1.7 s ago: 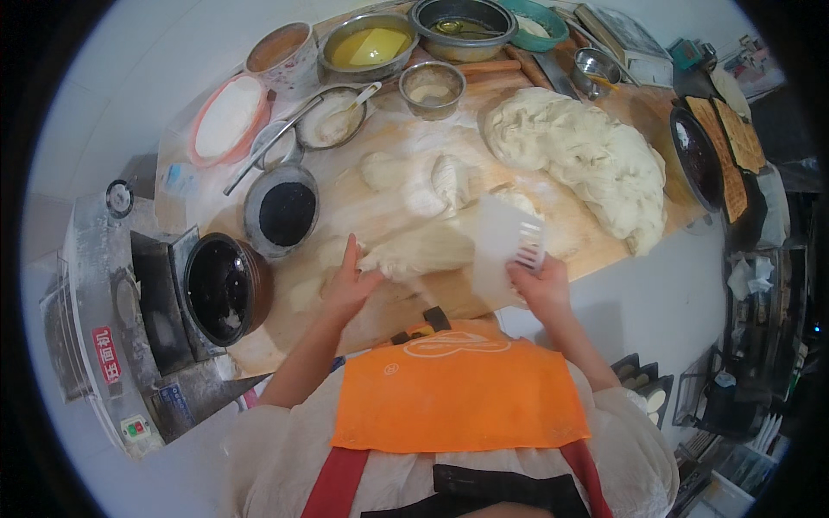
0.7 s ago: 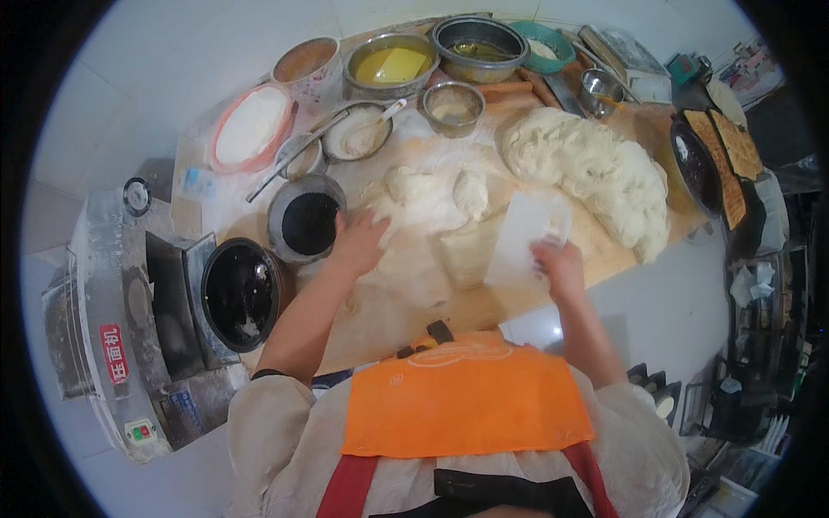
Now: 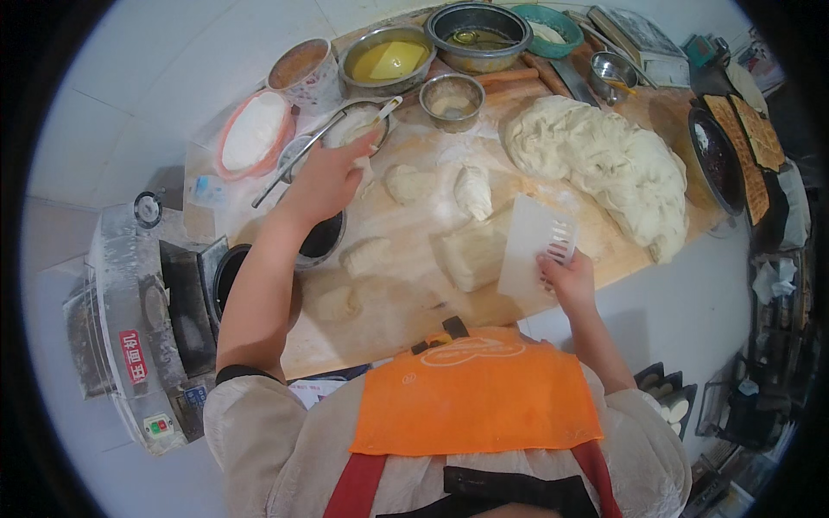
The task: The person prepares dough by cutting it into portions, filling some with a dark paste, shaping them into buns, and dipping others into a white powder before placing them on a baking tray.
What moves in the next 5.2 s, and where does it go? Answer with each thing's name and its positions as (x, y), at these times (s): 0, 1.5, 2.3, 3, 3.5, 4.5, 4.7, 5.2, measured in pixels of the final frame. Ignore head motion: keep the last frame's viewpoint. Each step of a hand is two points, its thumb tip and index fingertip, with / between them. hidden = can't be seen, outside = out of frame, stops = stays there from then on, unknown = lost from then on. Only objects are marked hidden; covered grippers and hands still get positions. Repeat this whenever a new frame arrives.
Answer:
white plastic dough scraper: (538, 249) (478, 224) (551, 256) (456, 263) (465, 244) (590, 246) stops
small round dough piece: (361, 171) (364, 188) stops
dough portion: hidden (453, 263) (383, 297) (412, 282) (420, 265) (412, 284) (402, 287) (386, 285)
left hand: (352, 181)/(376, 140) (457, 283)/(446, 245) (383, 308)/(367, 280) (422, 322)/(414, 276) (426, 302)/(423, 259) (411, 319)/(397, 277) (412, 308)/(400, 270) (387, 336)/(383, 299)
right hand: (542, 259)/(543, 251) (477, 246)/(481, 243) (559, 262)/(559, 263) (459, 283)/(461, 280) (475, 271)/(475, 265) (525, 227)/(525, 205) (471, 199)/(468, 185) (387, 78)/(390, 66)

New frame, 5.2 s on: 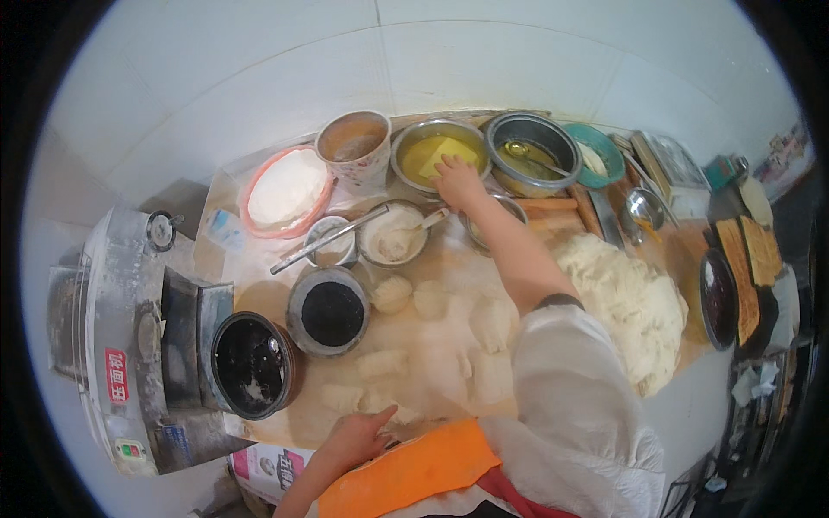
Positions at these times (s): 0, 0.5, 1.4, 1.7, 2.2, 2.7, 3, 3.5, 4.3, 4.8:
dough portion: (402, 412) (402, 412) hidden hidden (395, 386) (407, 378) (395, 348) (364, 350) (378, 356) (342, 325)
left hand: (387, 439)/(389, 405) (391, 381)/(380, 346) (340, 363)/(380, 332) (306, 366)/(359, 337) (347, 373)/(366, 369) (395, 366)/(395, 367) (389, 344)/(383, 337) (329, 324)/(354, 320) (357, 322)/(369, 326) (337, 322)/(348, 308)
right hand: (434, 179)/(438, 164) (432, 185)/(440, 180) (364, 386)/(363, 341) (332, 406)/(335, 351) (402, 394)/(402, 379) (412, 364)/(408, 359) (420, 338)/(403, 342) (389, 346)/(397, 329) (382, 309)/(388, 334) (388, 330)/(393, 313)

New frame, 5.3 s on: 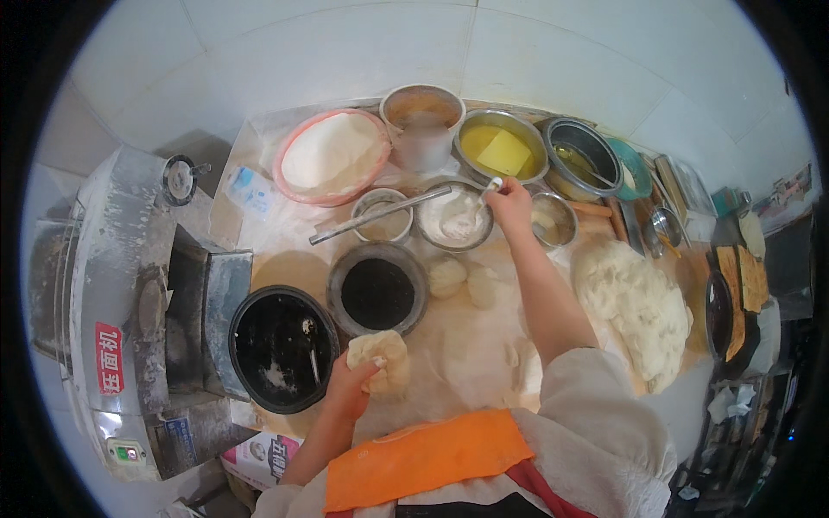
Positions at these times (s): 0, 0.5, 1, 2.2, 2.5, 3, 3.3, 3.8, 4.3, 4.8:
metal spoon with white handle: (477, 202) (417, 157) (351, 152) (459, 223) (488, 223) (532, 265) (525, 407) (476, 430) (513, 414) (485, 426)
metal bowl of white powder: (453, 215) (453, 215) (453, 215) (453, 215) (453, 215) (498, 274) (496, 424) (546, 500) stops
dough portion: (380, 361) (392, 368) (383, 381) (399, 379) (395, 372) (379, 373) (396, 385) (421, 397) (436, 390) (435, 395)
left hand: (380, 363)/(381, 340) (392, 385)/(398, 360) (379, 386)/(386, 373) (394, 381)/(395, 359) (391, 373)/(391, 351) (367, 370)/(373, 350) (385, 378)/(398, 361) (417, 390)/(428, 379) (427, 377)/(442, 372) (427, 383)/(445, 377)
right hand: (489, 196)/(491, 188) (422, 154)/(420, 153) (367, 140)/(363, 142) (473, 229)/(473, 226) (491, 231)/(496, 230) (517, 287)/(515, 288) (512, 421)/(513, 416) (485, 432)/(484, 425) (516, 418)/(515, 410) (496, 430)/(494, 424)

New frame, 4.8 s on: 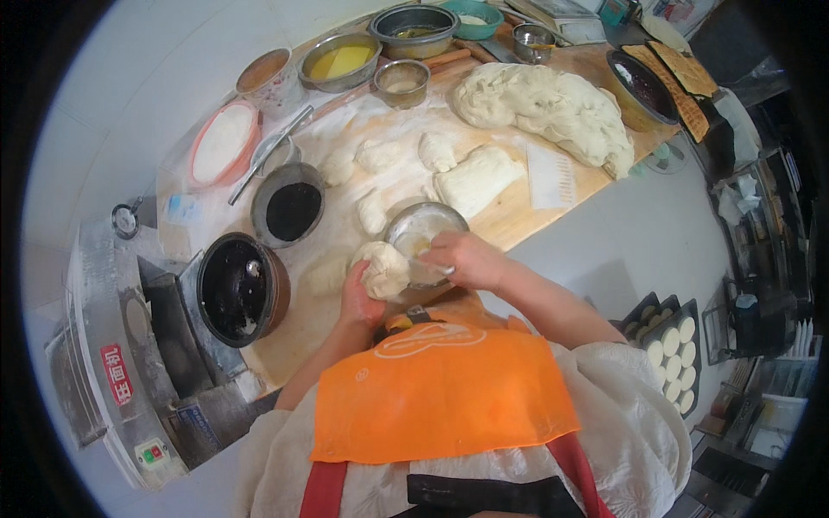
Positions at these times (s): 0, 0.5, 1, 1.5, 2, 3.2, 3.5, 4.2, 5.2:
metal spoon with white handle: (425, 263) (467, 240) (465, 246) (446, 261) (459, 246) (456, 239) (470, 245) (480, 242) (480, 242)
dough portion: (381, 269) (382, 271) (381, 260) (415, 251) (422, 254) (411, 252) (404, 249) (405, 257) (417, 232)
left hand: (364, 260)/(381, 249) (372, 262)/(389, 253) (367, 250)/(379, 241) (394, 230)/(419, 224) (399, 234)/(427, 230) (383, 242)/(398, 232) (376, 236)/(400, 225) (403, 248)/(418, 236) (397, 233)/(414, 210)
right hand: (443, 264)/(434, 257) (471, 239)/(469, 241) (479, 235)/(473, 238) (456, 262)/(452, 247) (474, 239)/(468, 240) (466, 238)/(460, 235) (474, 245)/(472, 239) (429, 257)/(424, 241) (441, 235)/(438, 223)

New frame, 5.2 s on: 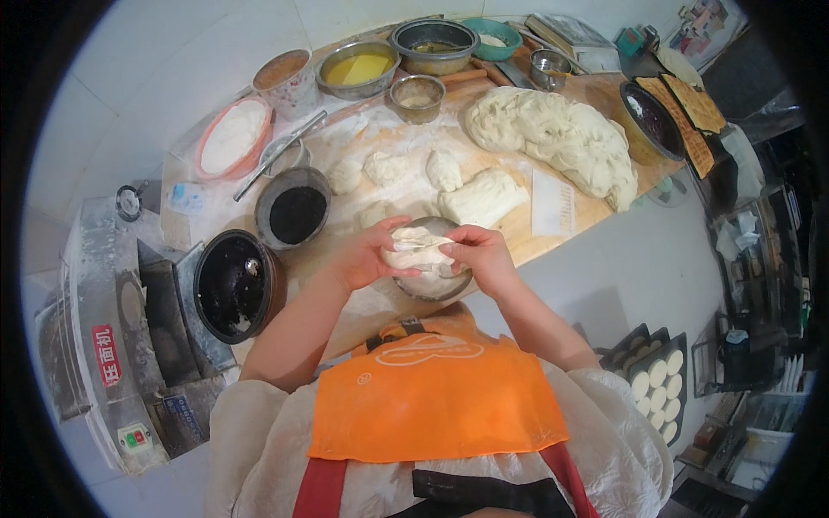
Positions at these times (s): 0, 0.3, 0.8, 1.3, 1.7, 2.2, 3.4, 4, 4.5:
dough portion: (418, 249) (416, 250) (390, 250) (338, 260) (319, 261) (319, 233) (420, 89) (423, 105) (476, 242)
left hand: (399, 248)/(417, 227) (412, 248)/(423, 232) (372, 245)/(384, 228) (317, 250)/(329, 220) (300, 248)/(325, 235) (273, 245)/(292, 232) (305, 247)/(328, 250) (329, 203)/(355, 203) (441, 209)/(477, 213)
right hand: (441, 254)/(439, 242) (427, 256)/(421, 244) (402, 248)/(400, 228) (346, 267)/(352, 253) (320, 269)/(316, 261) (315, 244)/(310, 218) (421, 93)/(416, 78) (436, 105)/(435, 87) (463, 277)/(518, 217)

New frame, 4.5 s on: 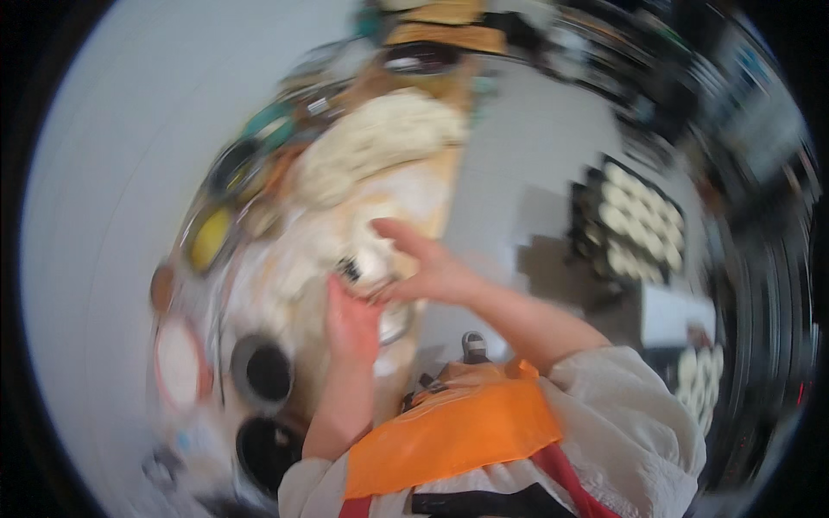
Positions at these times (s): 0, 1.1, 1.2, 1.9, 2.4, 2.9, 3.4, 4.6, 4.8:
dough portion: (364, 269) (663, 350) (664, 349) (668, 351) hidden hidden hidden hidden hidden
dough portion: (309, 333) (309, 333) (309, 333) (309, 333) (309, 333) (283, 343) (298, 370) (291, 350) (291, 350)
left hand: (324, 277)/(350, 254) (633, 327)/(623, 329) (634, 326)/(624, 329) (598, 313)/(588, 301) (419, 360)/(395, 346) (296, 345)/(272, 342) (269, 386)/(272, 378) (331, 381)/(313, 378) (266, 384)/(277, 359)
right hand: (381, 297)/(370, 227) (641, 353)/(664, 340) (641, 353)/(664, 340) (653, 353)/(670, 335) (475, 311)/(466, 306) (335, 326)/(305, 297) (266, 354)/(274, 353) (209, 283)/(214, 275) (251, 322)/(259, 325)

